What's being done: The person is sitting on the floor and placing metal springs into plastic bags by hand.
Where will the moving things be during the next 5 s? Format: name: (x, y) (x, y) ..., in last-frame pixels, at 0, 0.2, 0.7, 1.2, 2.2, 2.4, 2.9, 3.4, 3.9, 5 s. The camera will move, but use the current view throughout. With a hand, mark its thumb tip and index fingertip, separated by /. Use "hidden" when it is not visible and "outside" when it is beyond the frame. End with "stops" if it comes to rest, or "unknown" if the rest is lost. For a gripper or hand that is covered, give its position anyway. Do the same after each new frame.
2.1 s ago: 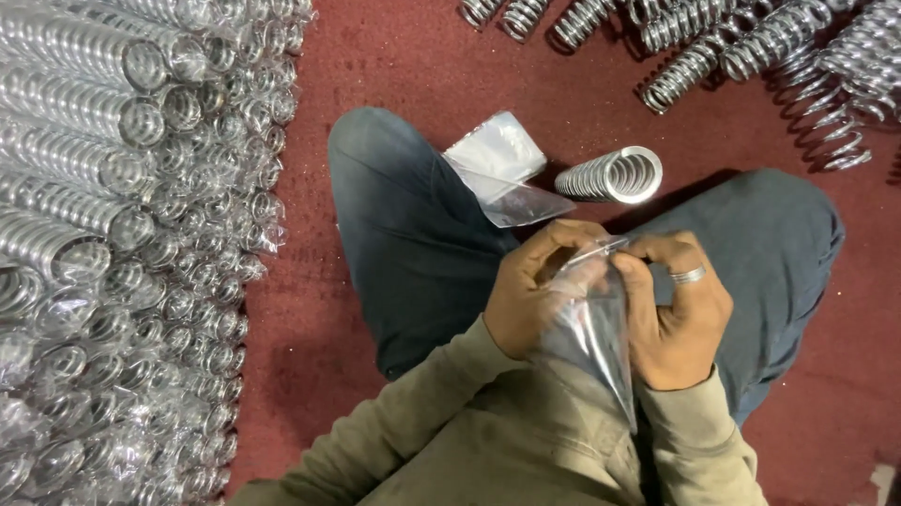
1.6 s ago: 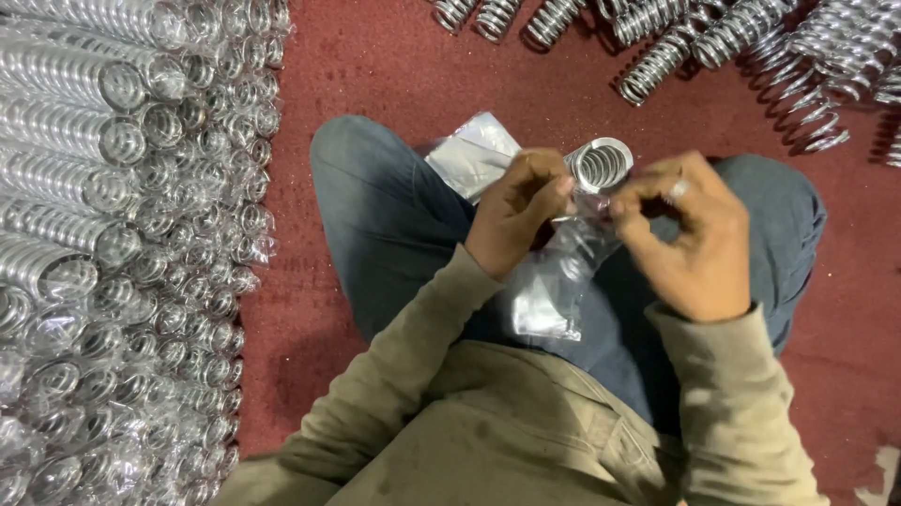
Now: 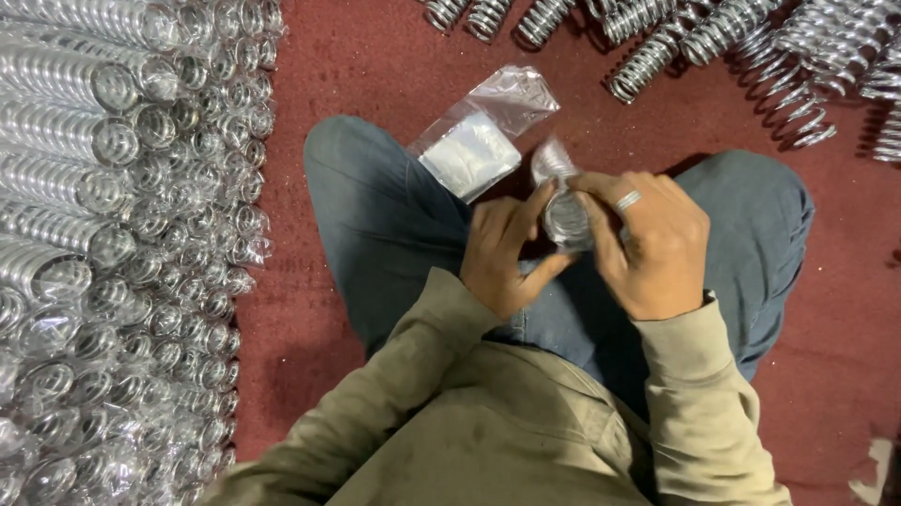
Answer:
chrome coil spring: (563, 208) (569, 221) (555, 231) (140, 41) hidden hidden hidden hidden hidden hidden
clear plastic bag: (560, 197) (569, 221) (555, 231) (140, 41) hidden hidden hidden hidden hidden hidden
chrome coil spring: hidden hidden hidden hidden (797, 28) (711, 114) (582, 170) (560, 169) (560, 169) (566, 159)
clear plastic bag: (500, 107) (500, 107) (500, 107) (500, 107) (494, 122) (494, 109) (489, 71) (528, 328) (514, 338) (563, 152)
left hand: (575, 258)/(549, 184) (598, 227)/(593, 185) (585, 255)/(568, 211) (209, 56)/outside (476, 131)/(447, 99) (471, 117)/(452, 97) (447, 79)/(437, 72) (479, 260)/(497, 242) (523, 238)/(539, 272) (524, 172)/(524, 167)
right hand: (578, 195)/(573, 187) (563, 241)/(553, 237) (574, 247)/(593, 206) (632, 230)/(648, 207) (769, 63)/(749, 62) (627, 172)/(637, 128) (539, 200)/(556, 174) (590, 206)/(584, 208) (572, 264)/(569, 267) (575, 159)/(577, 162)

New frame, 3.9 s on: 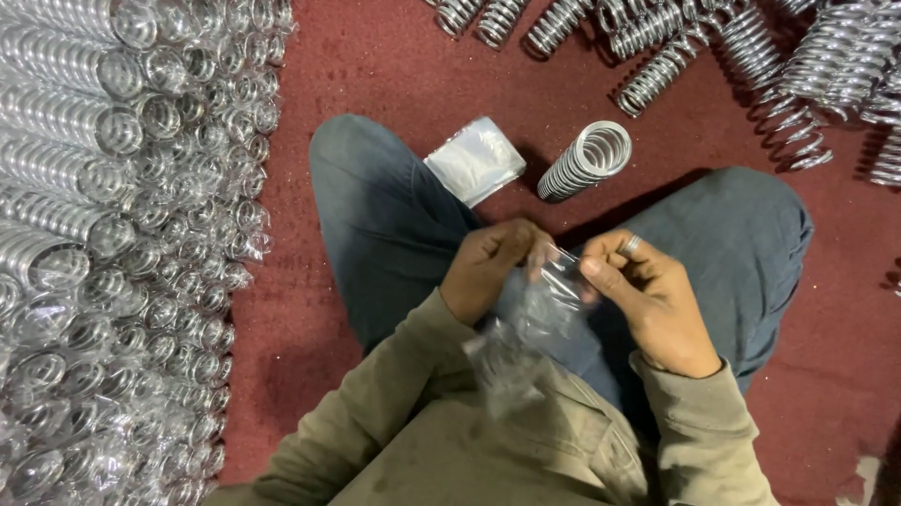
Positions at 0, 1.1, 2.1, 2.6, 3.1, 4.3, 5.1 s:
chrome coil spring: (584, 162) (579, 157) (565, 238) (580, 253) outside hidden hidden
clear plastic bag: (528, 330) (577, 148) (565, 239) (580, 253) outside hidden hidden
chrome coil spring: hidden hidden hidden hidden hidden (680, 108) (563, 185)
left hand: (541, 230)/(554, 266) (535, 169)/(535, 164) (588, 243)/(591, 207) (594, 268)/(600, 228) (242, 4)/(162, 4) (474, 150)/(453, 123) (464, 142)/(460, 139)
right hand: (588, 259)/(585, 261) (587, 157)/(588, 161) (573, 231)/(568, 231) (591, 257)/(604, 210) (667, 138)/(693, 120) (652, 135)/(636, 131) (536, 207)/(566, 173)

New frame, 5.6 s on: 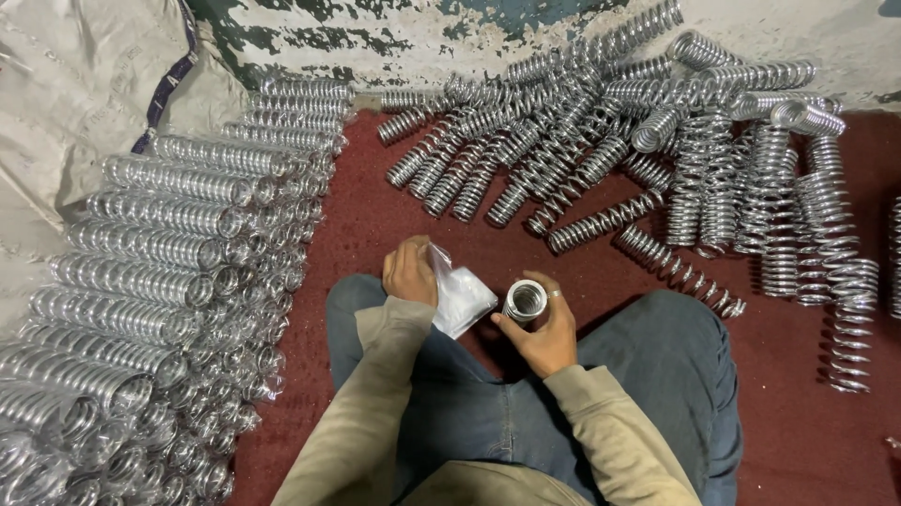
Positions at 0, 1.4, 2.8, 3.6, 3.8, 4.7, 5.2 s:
chrome coil spring: (524, 302) (519, 314) (503, 315) (512, 310) (499, 313) (525, 370) (234, 137)
clear plastic bag: (442, 274) (502, 394) (507, 307) (517, 306) (499, 307) (525, 370) (234, 137)
left hand: (421, 247)/(428, 249) (496, 320)/(499, 331) (480, 309)/(481, 314) (516, 335)/(495, 309) (512, 354)/(483, 313) (543, 388)/(529, 359) (262, 148)/(227, 133)
right hand: (496, 318)/(529, 276) (542, 324)/(542, 327) (506, 299)/(513, 299) (519, 349)/(519, 321) (506, 376)/(514, 327) (527, 361)/(520, 321) (475, 430)/(469, 405)

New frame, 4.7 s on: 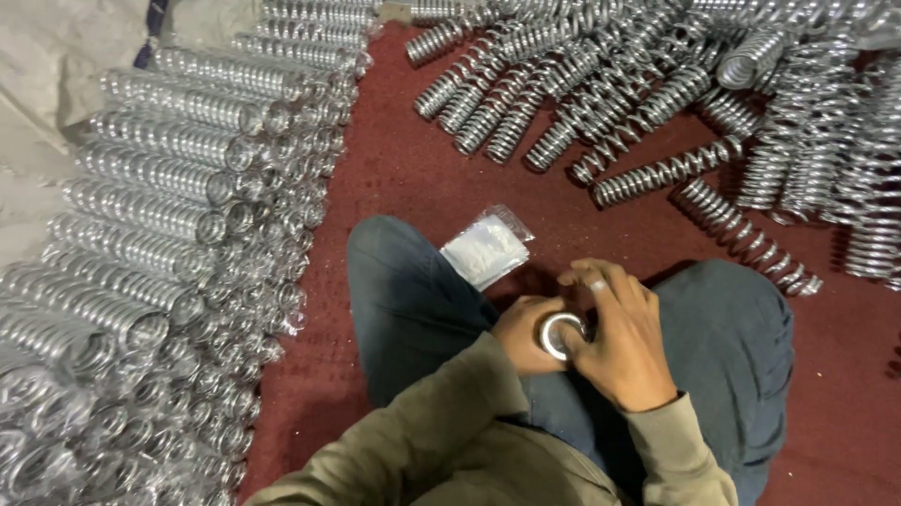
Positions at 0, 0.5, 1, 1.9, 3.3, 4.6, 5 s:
chrome coil spring: (560, 335) (245, 42) hidden hidden hidden hidden hidden
clear plastic bag: (560, 335) (245, 42) hidden hidden hidden hidden hidden
chrome coil spring: (746, 238) (746, 238) (746, 238) (600, 245) (571, 256) (571, 256) (568, 249)
clear plastic bag: (493, 233) (493, 233) (493, 233) (493, 233) (476, 264) (558, 327) (564, 260)
left hand: (577, 354)/(566, 322) (278, 58)/(238, 37) (366, 170)/(342, 122) (435, 223)/(428, 216) (476, 223)/(455, 250) (563, 249)/(561, 258) (540, 239)/(542, 243)
right hand: (566, 328)/(562, 284) (499, 389)/(494, 363) (580, 263)/(594, 240) (592, 276)/(578, 225) (506, 340)/(540, 297) (604, 254)/(606, 258) (580, 245)/(579, 253)

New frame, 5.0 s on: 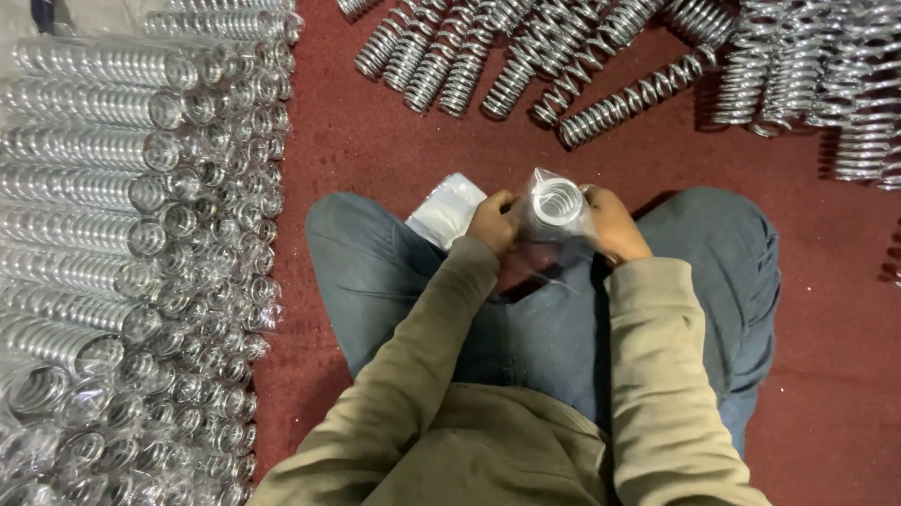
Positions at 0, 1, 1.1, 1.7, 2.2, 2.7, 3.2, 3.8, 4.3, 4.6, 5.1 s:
chrome coil spring: (553, 207) (512, 213) (516, 244) (554, 302) (87, 201) (43, 302) stops
clear plastic bag: (552, 218) (510, 205) (516, 237) (554, 302) (86, 201) (43, 302) stops
chrome coil spring: (638, 97) (638, 97) (638, 97) (638, 97) (638, 97) (638, 97) (645, 123) (605, 145) (542, 214) (528, 220) (484, 242)
clear plastic bag: hidden hidden hidden hidden hidden hidden (452, 210) (453, 191) (441, 197) (447, 191) (425, 164)
left hand: (524, 200)/(527, 204) (536, 284)/(491, 234) (536, 299)/(499, 241) (595, 318)/(577, 263) (180, 219)/(171, 190) (332, 258)/(300, 227) (432, 210)/(417, 196) (440, 198)/(425, 187) (387, 161)/(396, 143) (437, 190)/(417, 183) (399, 158)/(410, 154)
right hand: (564, 202)/(565, 210) (532, 276)/(530, 242) (537, 260)/(529, 249) (568, 294)/(556, 238) (553, 298)/(553, 281) (562, 184)/(581, 149) (579, 155)/(635, 136) (558, 190)/(575, 182) (509, 242)/(523, 206) (506, 242)/(543, 180) (485, 253)/(541, 179)

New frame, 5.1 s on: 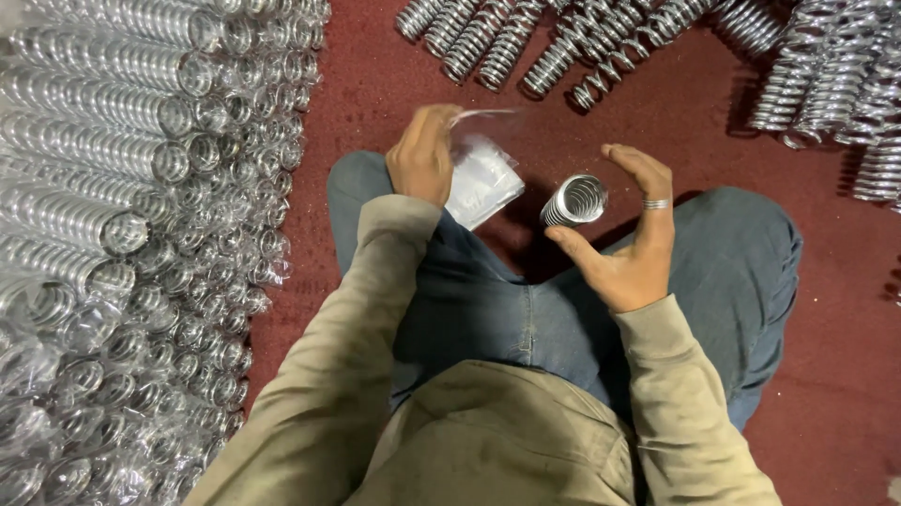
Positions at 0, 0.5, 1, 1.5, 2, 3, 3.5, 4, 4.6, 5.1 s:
chrome coil spring: (574, 202) (574, 202) (574, 202) (554, 218) (557, 216) (533, 259) (547, 290) (42, 115) (40, 183) (40, 183)
clear plastic bag: (479, 129) (528, 364) (502, 335) (562, 230) (551, 224) (533, 262) (549, 291) (42, 115) (40, 183) (40, 183)
left hand: (447, 122)/(458, 120) (530, 324)/(551, 287) (521, 242)/(529, 255) (531, 206)/(538, 209) (529, 225)/(524, 204) (555, 291)/(548, 249) (575, 305)/(568, 270) (201, 158)/(123, 116) (241, 195)/(210, 189) (456, 179)/(447, 168)
right hand: (543, 225)/(614, 153) (570, 287)/(577, 281) (564, 277)/(562, 273) (573, 203)/(566, 210) (571, 216)/(573, 200) (517, 288)/(517, 282) (549, 296)/(552, 245) (552, 322)/(545, 287) (538, 171)/(567, 130) (559, 163)/(578, 115)

